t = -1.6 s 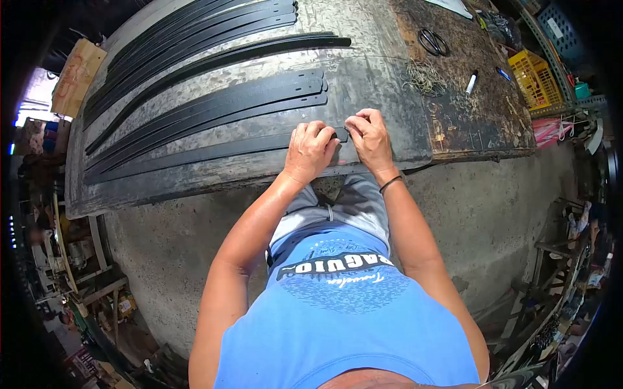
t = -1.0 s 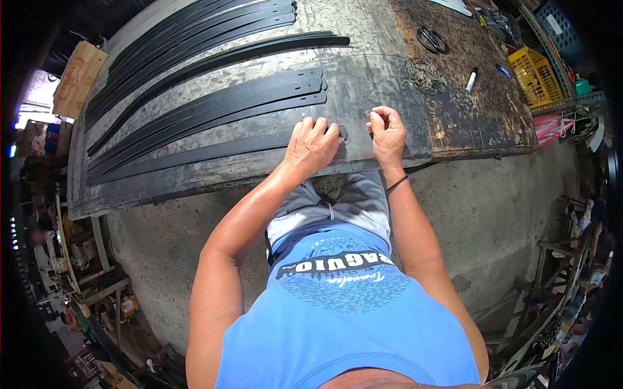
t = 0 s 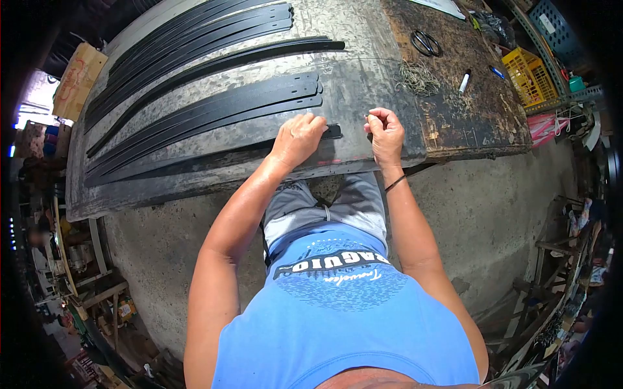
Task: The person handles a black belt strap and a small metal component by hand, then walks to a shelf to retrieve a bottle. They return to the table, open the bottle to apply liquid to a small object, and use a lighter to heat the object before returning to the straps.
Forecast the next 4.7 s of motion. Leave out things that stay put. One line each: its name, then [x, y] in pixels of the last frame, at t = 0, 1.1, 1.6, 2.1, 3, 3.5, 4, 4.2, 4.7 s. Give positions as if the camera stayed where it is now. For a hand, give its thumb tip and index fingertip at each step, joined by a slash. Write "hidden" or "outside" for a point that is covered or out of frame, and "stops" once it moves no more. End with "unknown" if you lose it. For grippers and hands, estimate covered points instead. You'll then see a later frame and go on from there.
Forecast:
black belt strap: [209, 157] [232, 146] [209, 152] [202, 150] stops
small thin metal-like stub: [366, 117] [489, 267] [452, 185] [345, 131] [341, 140] stops
left hand: [323, 130]/[321, 126] [314, 126]/[318, 120] [329, 142]/[330, 136] [321, 136]/[321, 134] [321, 135]/[319, 130] [320, 134]/[318, 131] [320, 135]/[318, 132] [321, 134]/[317, 133] [322, 139]/[312, 142]
right hand: [369, 116]/[369, 112] [490, 273]/[492, 271] [456, 189]/[459, 183] [351, 131]/[350, 128] [347, 142]/[344, 134] stops

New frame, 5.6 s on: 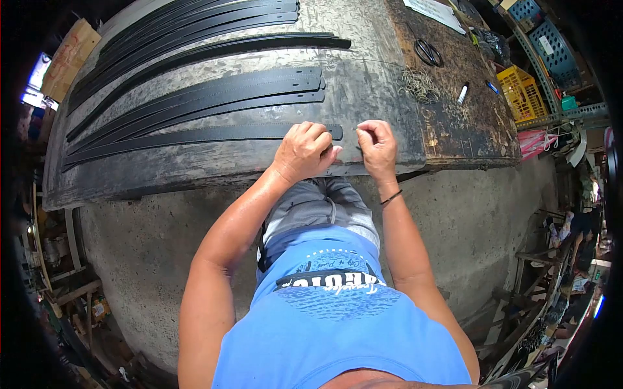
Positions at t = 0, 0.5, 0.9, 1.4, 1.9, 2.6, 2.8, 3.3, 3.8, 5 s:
small thin metal-like stub: [357, 129] [343, 139] [343, 138] [365, 118] [352, 117] [341, 125] [341, 125] [347, 120] [356, 116] [344, 124]
left hand: [335, 151]/[330, 141] [331, 145]/[326, 139] [331, 146]/[327, 139] [335, 149]/[333, 137] [336, 126]/[334, 123] [332, 123]/[331, 124] [333, 123]/[331, 124] [333, 129]/[334, 127] [336, 138]/[336, 122] [333, 138]/[330, 120]
right hand: [359, 131]/[360, 128] [347, 140]/[348, 133] [348, 139]/[348, 134] [367, 118]/[367, 115] [356, 119]/[358, 116] [347, 127]/[347, 122] [347, 126]/[347, 121] [350, 123]/[350, 119] [359, 116]/[361, 116] [348, 124]/[351, 121]

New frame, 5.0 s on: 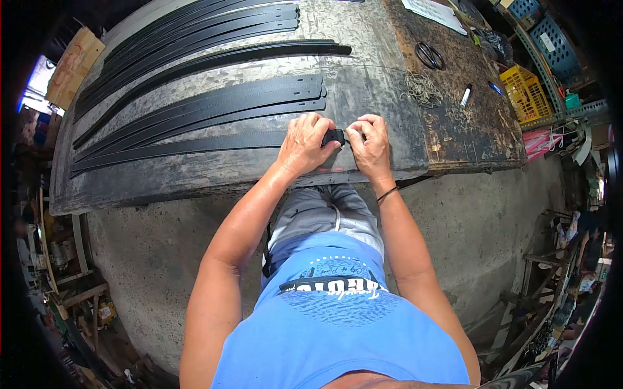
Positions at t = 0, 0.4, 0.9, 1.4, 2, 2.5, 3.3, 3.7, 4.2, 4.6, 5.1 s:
small thin metal-like stub: [346, 131] [353, 126] [373, 116] [375, 116] [378, 116] [374, 118] [400, 129] [512, 182] [530, 159] hidden hidden
left hand: [334, 146]/[331, 128] [335, 144]/[333, 126] [332, 138]/[335, 123] [354, 224]/[364, 183] [324, 136]/[319, 113] [322, 135]/[313, 111] [313, 131]/[308, 122] [373, 145]/[376, 140] [445, 152]/[444, 145] [439, 154]/[438, 143] [439, 156]/[437, 144]
right hand: [349, 131]/[352, 129] [356, 126]/[359, 126] [373, 117]/[373, 119] [385, 117]/[385, 117] [382, 118]/[382, 116] [377, 116]/[377, 116] [408, 132]/[409, 130] [513, 185]/[514, 183] [530, 160]/[530, 160] [523, 145]/[523, 144] [516, 121]/[516, 121]

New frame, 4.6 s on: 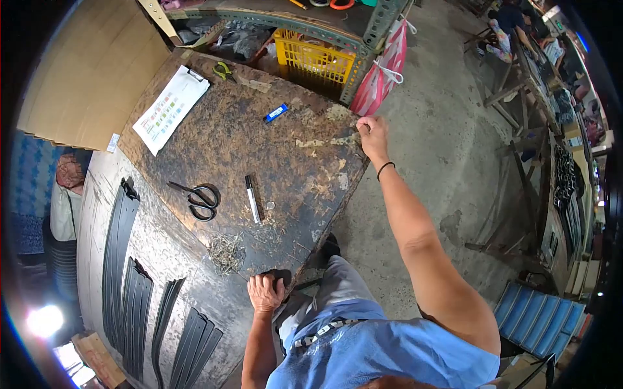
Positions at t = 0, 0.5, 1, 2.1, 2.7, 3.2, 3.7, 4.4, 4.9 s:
left hand: [280, 281]/[271, 278] [281, 282]/[272, 279] [281, 284]/[272, 280] [283, 279]/[273, 281] [283, 278]/[272, 282] [281, 276]/[271, 280] [347, 253]/[329, 248] unknown
right hand: [360, 125]/[360, 123] [316, 142]/[318, 141] [324, 135]/[324, 134] [335, 119]/[338, 111] [255, 112]/[255, 111] [274, 152]/[284, 150] [408, 213]/[404, 210] [520, 228]/[521, 226] [538, 166]/[538, 166]

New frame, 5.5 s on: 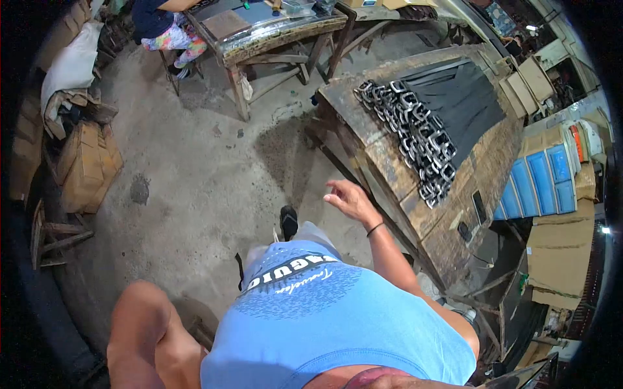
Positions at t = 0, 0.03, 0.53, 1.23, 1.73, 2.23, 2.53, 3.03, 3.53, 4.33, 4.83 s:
right hand: [325, 199]/[329, 185] [326, 188]/[329, 175] [292, 104]/[297, 98] [282, 26]/[287, 26] outside [306, 14]/[305, 16] [305, 7]/[304, 9] [301, 8]/[301, 7] [298, 11]/[298, 11] outside outside

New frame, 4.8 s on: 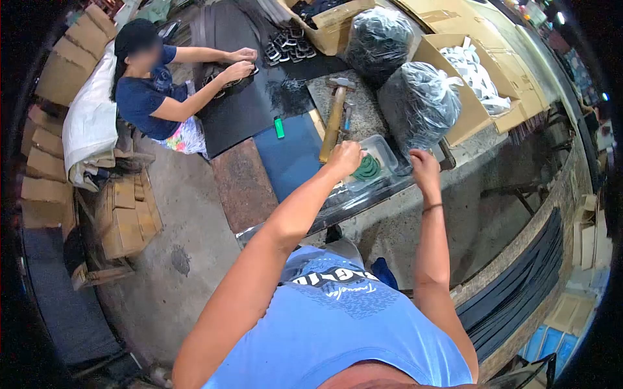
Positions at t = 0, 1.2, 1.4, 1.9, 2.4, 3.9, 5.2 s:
curved green coil piece: hidden [169, 361] [196, 388] outside outside outside outside
left hand: [364, 154]/[358, 154] [174, 363]/[178, 360] [195, 387]/[199, 382] outside outside outside outside
right hand: [412, 156]/[410, 151] [182, 356]/[175, 355] [198, 383]/[194, 384] outside outside outside outside

